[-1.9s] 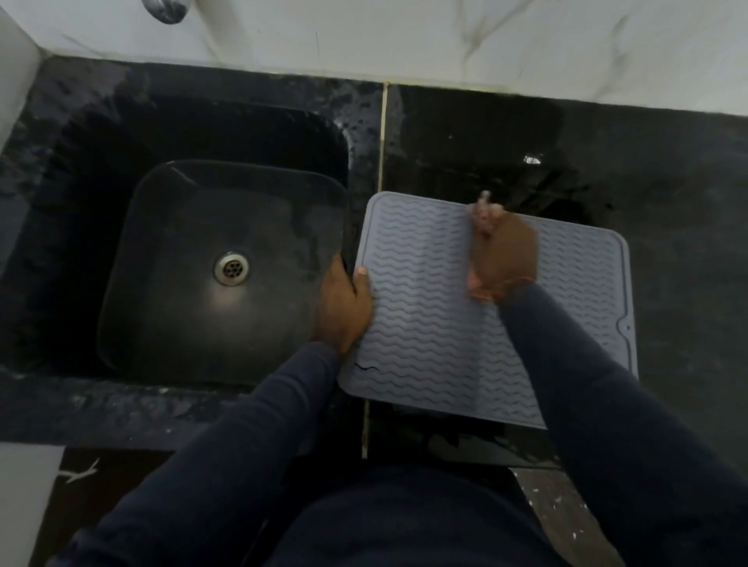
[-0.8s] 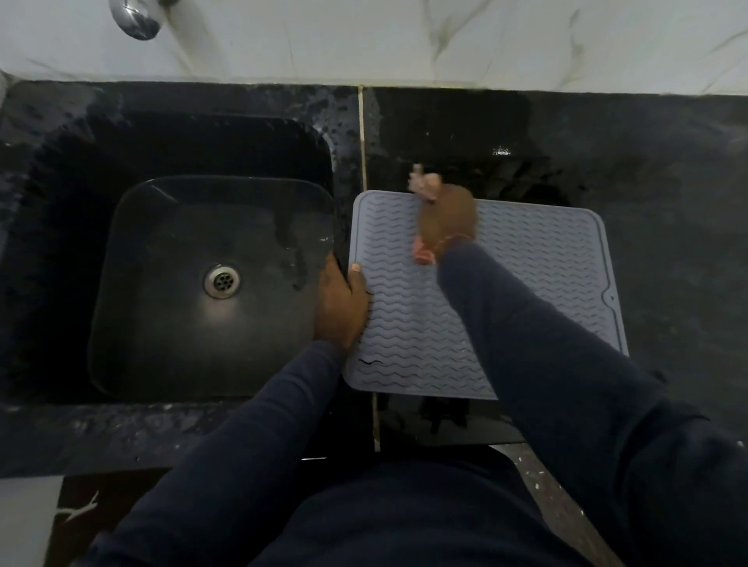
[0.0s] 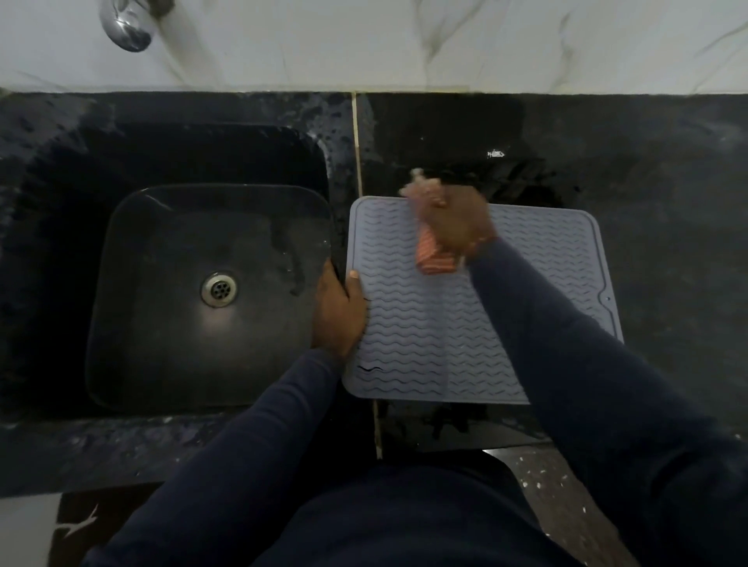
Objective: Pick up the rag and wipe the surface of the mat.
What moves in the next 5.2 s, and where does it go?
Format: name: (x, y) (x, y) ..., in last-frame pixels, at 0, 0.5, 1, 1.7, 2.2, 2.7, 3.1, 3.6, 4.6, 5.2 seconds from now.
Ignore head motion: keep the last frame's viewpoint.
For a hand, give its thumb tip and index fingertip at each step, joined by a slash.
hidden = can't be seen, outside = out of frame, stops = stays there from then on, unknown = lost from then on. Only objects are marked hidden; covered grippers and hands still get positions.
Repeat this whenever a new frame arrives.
red and white checkered rag: (430, 228) (434, 232) (458, 234) (408, 234) (407, 243) (429, 238) (437, 236) (490, 254) (481, 267) (424, 289)
right hand: (415, 196)/(425, 219) (417, 193)/(430, 222) (451, 205)/(456, 225) (405, 220)/(409, 230) (409, 227)/(414, 237) (425, 223)/(434, 230) (437, 221)/(442, 230) (485, 224)/(495, 239) (473, 238)/(483, 253) (416, 255)/(422, 277)

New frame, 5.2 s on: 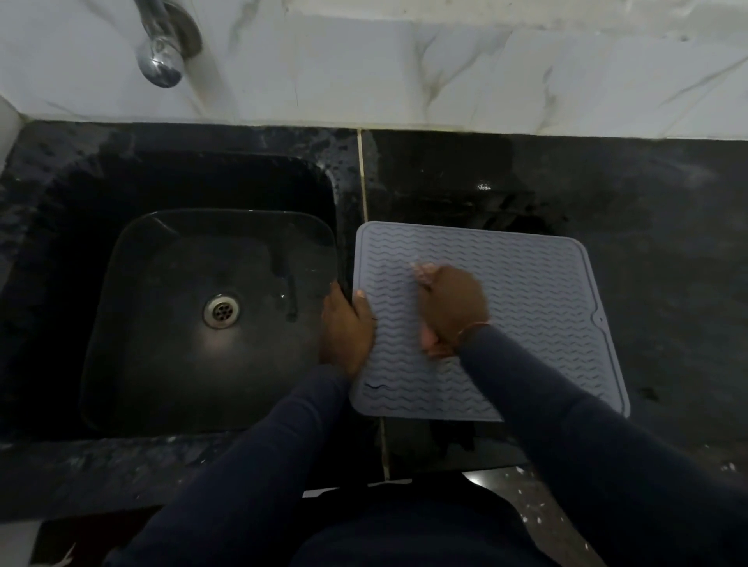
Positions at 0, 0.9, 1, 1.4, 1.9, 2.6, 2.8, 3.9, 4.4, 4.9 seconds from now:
red and white checkered rag: (429, 309) (467, 296) (427, 286) (436, 294) (447, 318) (373, 293) (443, 290) (394, 244) (373, 261) (371, 250)
right hand: (421, 275)/(426, 297) (456, 273)/(472, 283) (425, 280)/(437, 283) (425, 270)/(438, 276) (434, 278)/(448, 289) (368, 278)/(374, 278) (429, 256)/(446, 270) (384, 223)/(390, 230) (361, 240)/(360, 242) (361, 237)/(366, 234)

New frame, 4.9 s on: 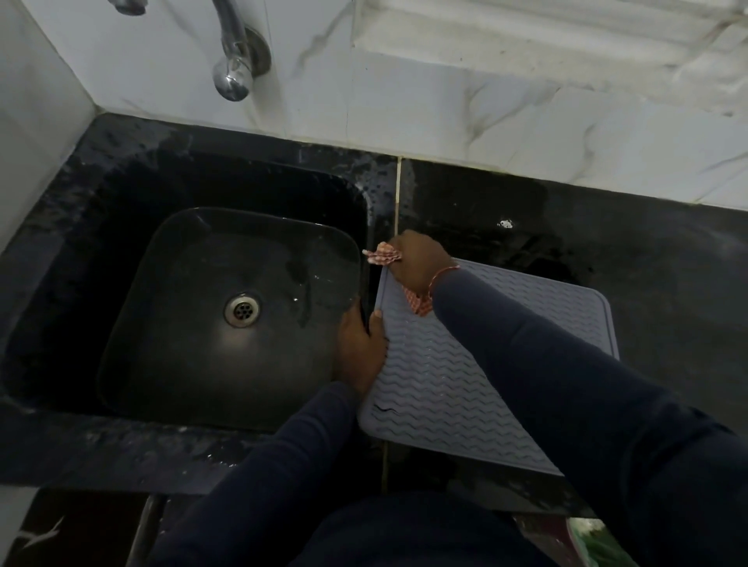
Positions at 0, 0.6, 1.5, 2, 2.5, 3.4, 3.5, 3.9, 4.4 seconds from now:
red and white checkered rag: (397, 274) (393, 329) (407, 285) (415, 282) (382, 345) (403, 272) (432, 263) (421, 335) (406, 427)
left hand: (376, 308)/(365, 296) (374, 319)/(376, 312) (372, 326)/(338, 306) (373, 324)/(344, 305) (378, 327)/(356, 305) (379, 323)/(360, 310) (379, 322)/(360, 309) (374, 324)/(354, 305) (376, 368)/(354, 333)
right hand: (390, 261)/(394, 258) (372, 315)/(375, 312) (391, 256)/(395, 263) (406, 251)/(409, 259) (370, 317)/(373, 315) (395, 261)/(395, 261) (430, 249)/(430, 250) (410, 312)/(409, 306) (399, 414)/(415, 408)

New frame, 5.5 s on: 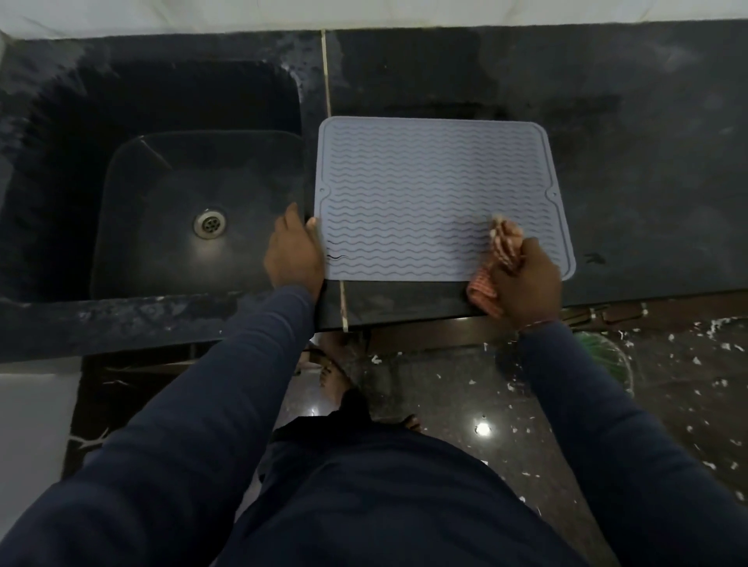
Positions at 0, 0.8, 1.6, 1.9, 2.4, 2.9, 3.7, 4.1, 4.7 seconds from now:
red and white checkered rag: (494, 265) (561, 250) (468, 209) (487, 217) (420, 209) (425, 242) (539, 236) (449, 232) (507, 242)
left hand: (310, 219)/(290, 206) (404, 236)/(380, 207) (392, 212)/(384, 191) (389, 214)/(382, 190) (389, 217)/(380, 194) (397, 217)/(381, 191) stops
right hand: (494, 263)/(504, 257) (556, 242)/(577, 244) (459, 200)/(466, 202) (475, 214)/(491, 218) (424, 207)/(433, 210) (427, 232)/(438, 235) (523, 216)/(546, 235) (433, 218)/(456, 223) (499, 237)/(513, 241)

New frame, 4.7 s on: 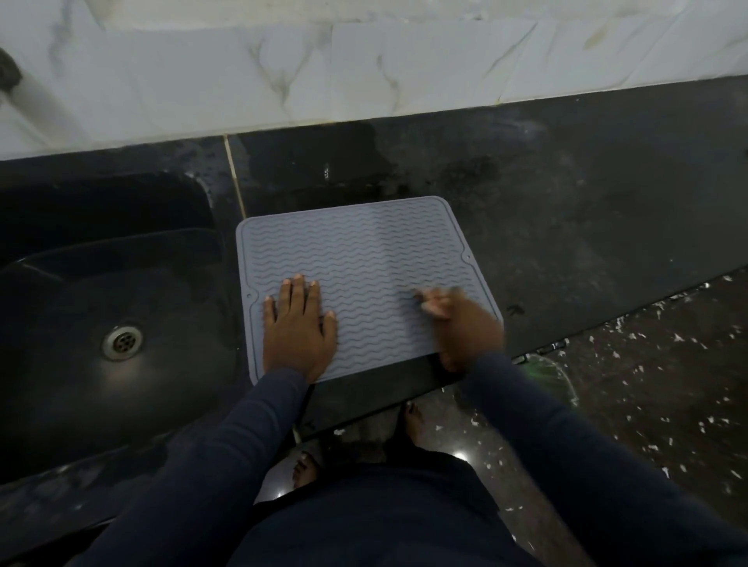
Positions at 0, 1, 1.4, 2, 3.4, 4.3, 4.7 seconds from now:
red and white checkered rag: (438, 313) (386, 294) (364, 303) (399, 274) (365, 291) (430, 276) (492, 314)
left hand: (329, 312)/(311, 282) (375, 298)/(371, 294) (368, 291)/(373, 283) (301, 284)/(301, 268) (309, 287)/(303, 266) stops
right hand: (430, 311)/(443, 312) (392, 288)/(384, 290) (375, 332)/(369, 280) (413, 292)/(398, 267) (369, 302)/(363, 274) (417, 285)/(421, 276) (498, 320)/(496, 307)

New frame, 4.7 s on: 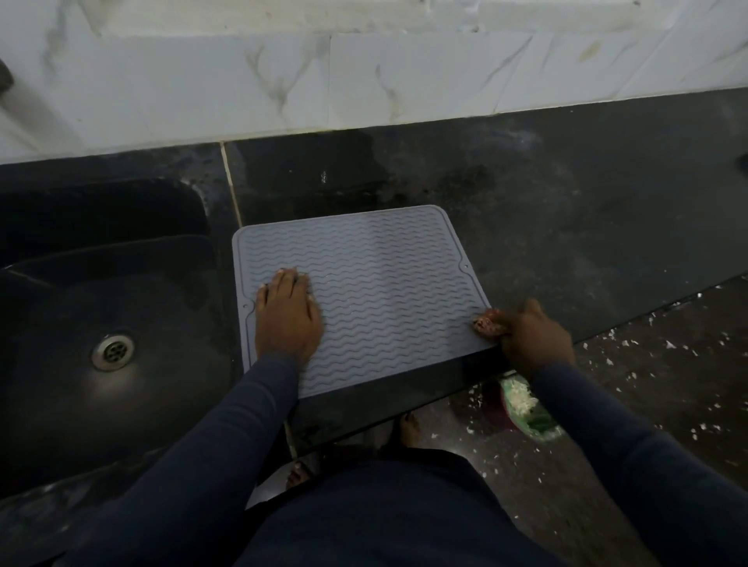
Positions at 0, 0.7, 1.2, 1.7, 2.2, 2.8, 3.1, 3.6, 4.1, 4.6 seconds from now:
red and white checkered rag: (490, 325) (421, 265) (409, 274) (399, 276) (365, 299) (406, 291) (354, 298) (442, 269) (462, 268) (447, 264)
left hand: (309, 298)/(302, 277) (305, 297)/(301, 276) (304, 296)/(300, 278) (305, 295)/(300, 277) (304, 300)/(299, 277) (301, 304)/(300, 277) (303, 295)/(303, 278) (306, 295)/(304, 279) (321, 284)/(314, 264) (319, 284)/(312, 264)
right hand: (496, 332)/(494, 318) (413, 259)/(425, 255) (396, 274)/(406, 269) (398, 275)/(389, 266) (372, 298)/(360, 283) (400, 293)/(399, 279) (346, 303)/(352, 295) (421, 266)/(437, 273) (455, 267)/(455, 259) (450, 262)/(451, 255)

